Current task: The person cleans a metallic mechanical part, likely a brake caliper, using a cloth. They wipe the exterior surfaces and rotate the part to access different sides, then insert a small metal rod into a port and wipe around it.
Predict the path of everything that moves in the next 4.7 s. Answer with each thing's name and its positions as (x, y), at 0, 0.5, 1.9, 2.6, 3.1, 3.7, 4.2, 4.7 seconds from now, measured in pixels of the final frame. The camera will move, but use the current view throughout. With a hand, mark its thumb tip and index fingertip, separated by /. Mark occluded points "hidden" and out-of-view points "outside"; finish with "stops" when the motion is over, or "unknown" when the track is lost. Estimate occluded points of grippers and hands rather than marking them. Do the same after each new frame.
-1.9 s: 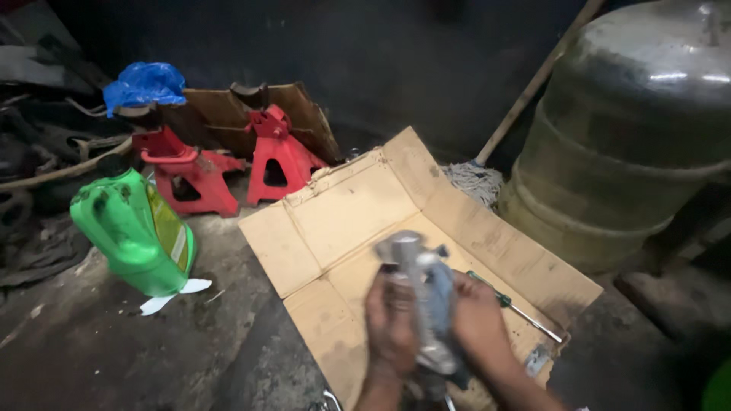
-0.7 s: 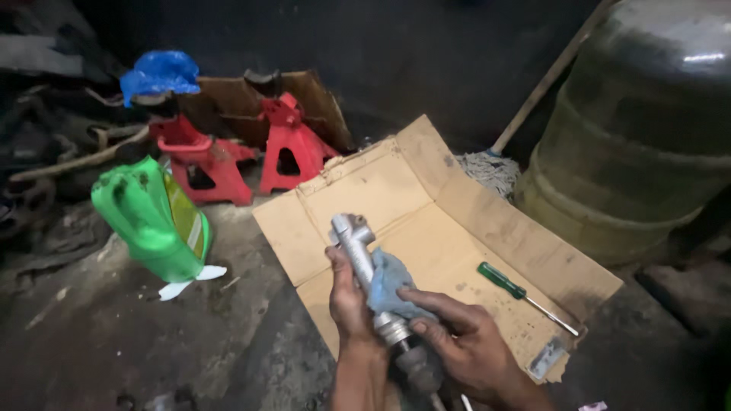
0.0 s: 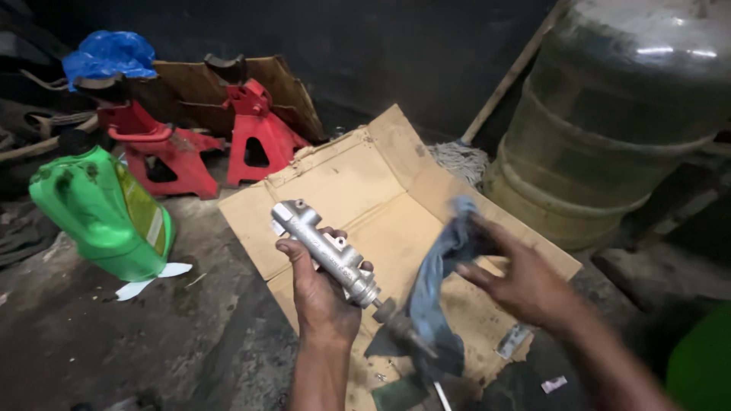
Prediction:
silver metal brake cylinder: (331, 256) (348, 260) (363, 276) (371, 275) (369, 276) (365, 277) (369, 277) (373, 280)
blue cloth rag: (436, 291) (464, 251) stops
flat grey metal blade: (513, 340) (507, 341) (400, 273) (408, 269) (416, 272) (404, 276) (421, 276) (427, 272)
left hand: (274, 247)/(321, 234) (292, 246)/(341, 236) (316, 262)/(356, 250) (329, 258)/(364, 247) (327, 260)/(360, 244) (327, 262)/(362, 250) (323, 262)/(365, 252) (324, 261)/(369, 260)
right hand: (468, 274)/(475, 236) (509, 336)/(529, 336) (401, 284)/(419, 257) (408, 276)/(427, 251) (417, 269)/(437, 249) (397, 289)/(412, 260) (420, 276)/(440, 259) (424, 274)/(434, 248)

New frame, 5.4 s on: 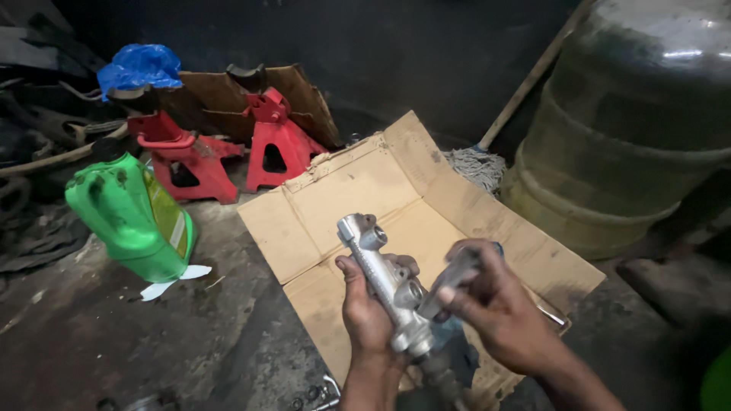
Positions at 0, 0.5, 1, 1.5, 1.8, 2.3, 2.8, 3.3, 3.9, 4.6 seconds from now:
silver metal brake cylinder: (385, 283) (380, 274) (385, 271) (392, 271) (384, 272) (391, 272) (402, 274) (380, 270) (404, 272) (382, 275)
flat grey metal blade: (450, 282) (440, 294) (429, 305) (428, 306) (429, 306) (430, 304) (403, 340) (488, 258) (491, 251) (494, 244)
left hand: (332, 258)/(392, 257) (326, 254)/(391, 246) (336, 247)/(402, 258) (350, 243)/(399, 254) (341, 250)/(390, 247) (346, 250)/(393, 231) (375, 247)/(406, 251) (345, 250)/(379, 242) (398, 263)/(398, 257) (334, 239)/(401, 253)
right hand: (441, 292)/(443, 256) (432, 322)/(428, 256) (445, 321)/(426, 284) (441, 324)/(417, 284) (442, 314)/(425, 275) (451, 305)/(441, 292) (455, 334)/(431, 328) (480, 294)/(472, 285) (465, 347)/(426, 321) (494, 261)/(491, 250)

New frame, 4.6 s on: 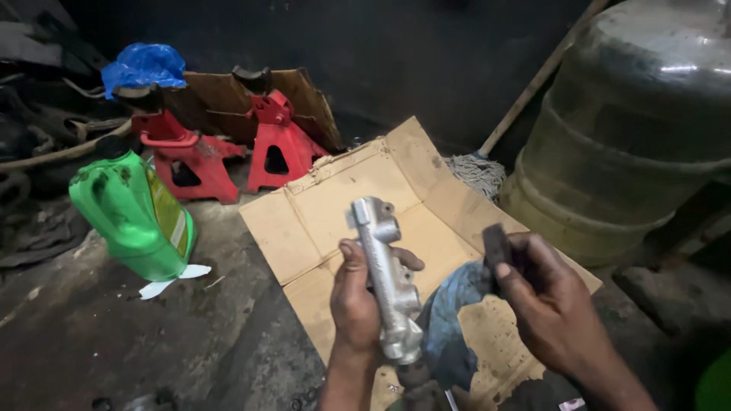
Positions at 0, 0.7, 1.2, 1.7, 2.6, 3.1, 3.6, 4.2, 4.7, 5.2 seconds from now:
silver metal brake cylinder: (386, 280) (419, 289) (420, 291) (415, 290) (409, 288) (409, 289) (410, 292) (394, 283) (395, 291) (407, 309)
flat grey metal blade: (497, 251) (444, 282) (444, 287) (438, 283) (434, 287) (437, 292) (435, 291) (462, 268) (444, 283) (469, 278)
left hand: (340, 243)/(405, 258) (391, 251)/(421, 267) (394, 254)/(423, 267) (385, 252)/(419, 266) (374, 251)/(412, 265) (380, 249)/(413, 266) (374, 256)/(413, 266) (360, 248)/(405, 258) (340, 251)/(388, 241) (355, 245)/(409, 267)
right hand: (496, 267)/(493, 256) (447, 290)/(449, 279) (447, 299)/(448, 285) (444, 290)/(448, 284) (441, 292)/(444, 283) (445, 298)/(450, 288) (442, 298)/(448, 291) (463, 276)/(459, 269) (455, 292)/(445, 281) (473, 281)/(476, 280)

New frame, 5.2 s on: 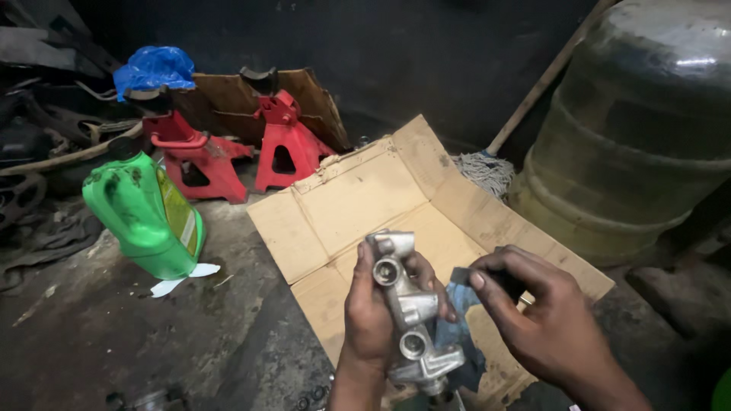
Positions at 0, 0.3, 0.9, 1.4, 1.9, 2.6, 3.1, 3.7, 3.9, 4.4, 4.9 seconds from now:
silver metal brake cylinder: (408, 308) (386, 293) (394, 302) (429, 311) (408, 306) (397, 330) (404, 352) (413, 345) (409, 330) (409, 329) (414, 319)
blue cloth rag: (457, 322) (457, 322) (454, 319) (448, 308) (466, 269) (575, 356) (560, 345) stops
flat grey metal blade: (471, 277) hidden hidden hidden (516, 327) (516, 327) hidden hidden hidden (472, 291) (460, 269)
left hand: (355, 245)/(410, 267) (339, 235)/(388, 239) (365, 242)/(406, 257) (417, 254)/(430, 261) (387, 247)/(400, 256) (416, 289)/(408, 309) (435, 318)/(415, 292) (404, 361)/(410, 326) (399, 339)/(408, 310) (424, 312)/(418, 284) (424, 311)/(417, 281)
right hand: (475, 280)/(478, 280) (480, 300)/(487, 278) (488, 254)/(483, 258) (454, 262)/(459, 261) (424, 289)/(431, 255) (554, 319)/(569, 317) (505, 338)/(509, 338) (503, 335)/(513, 316) (497, 310)/(513, 286) (489, 295)/(463, 272) (459, 281)/(455, 288)

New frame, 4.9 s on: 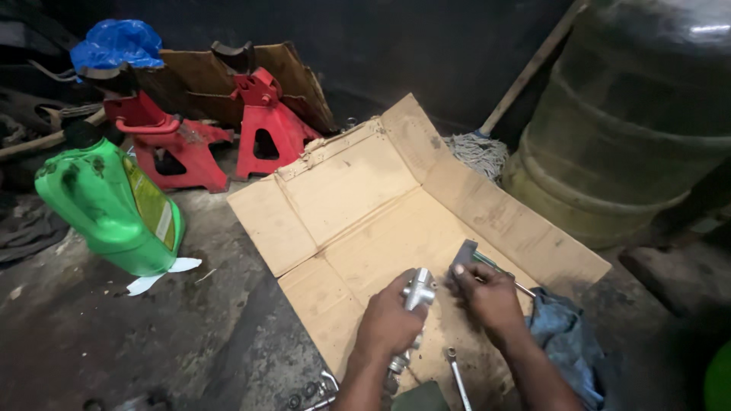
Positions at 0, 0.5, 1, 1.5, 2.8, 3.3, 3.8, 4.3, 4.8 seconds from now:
flat grey metal blade: (461, 260) (446, 261) (448, 261) (452, 265) (444, 265) (445, 272) (457, 257) (457, 262) (474, 276)
right hand: (457, 270)/(453, 277) (441, 272)/(443, 266) (443, 274)/(443, 275) (441, 273)/(446, 280) (437, 279)/(440, 285) (448, 297)/(454, 292) (449, 270)/(452, 269) (448, 275)/(455, 279) (462, 269)/(468, 262)

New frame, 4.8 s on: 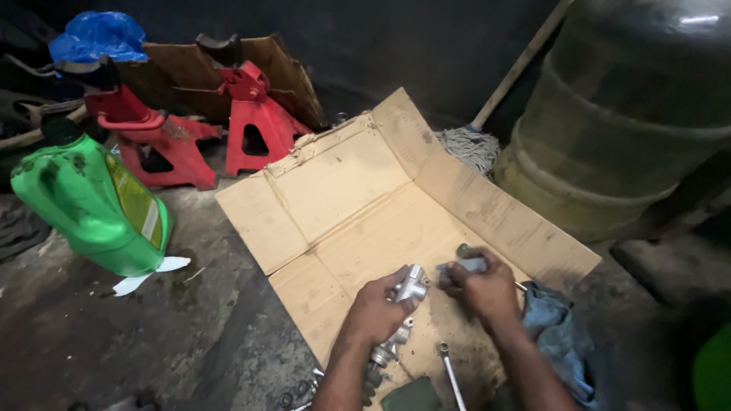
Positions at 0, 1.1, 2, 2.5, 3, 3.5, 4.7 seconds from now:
silver metal brake cylinder: (402, 309) (403, 310) (407, 307) (408, 303) (397, 305) (399, 307) (403, 264)
flat grey metal blade: (463, 268) (438, 279) (438, 275) hidden hidden hidden (438, 240)
left hand: (415, 301)/(408, 267) (415, 301)/(408, 266) (416, 301)/(413, 270) (413, 314)/(416, 270) (409, 299)/(388, 258) (410, 301)/(392, 258) (364, 260)/(395, 246)
right hand: (451, 262)/(457, 254) (426, 282)/(427, 283) (431, 278)/(433, 283) (430, 282)/(439, 282) (431, 274)/(437, 273) (425, 279)/(430, 281) (443, 238)/(438, 225)

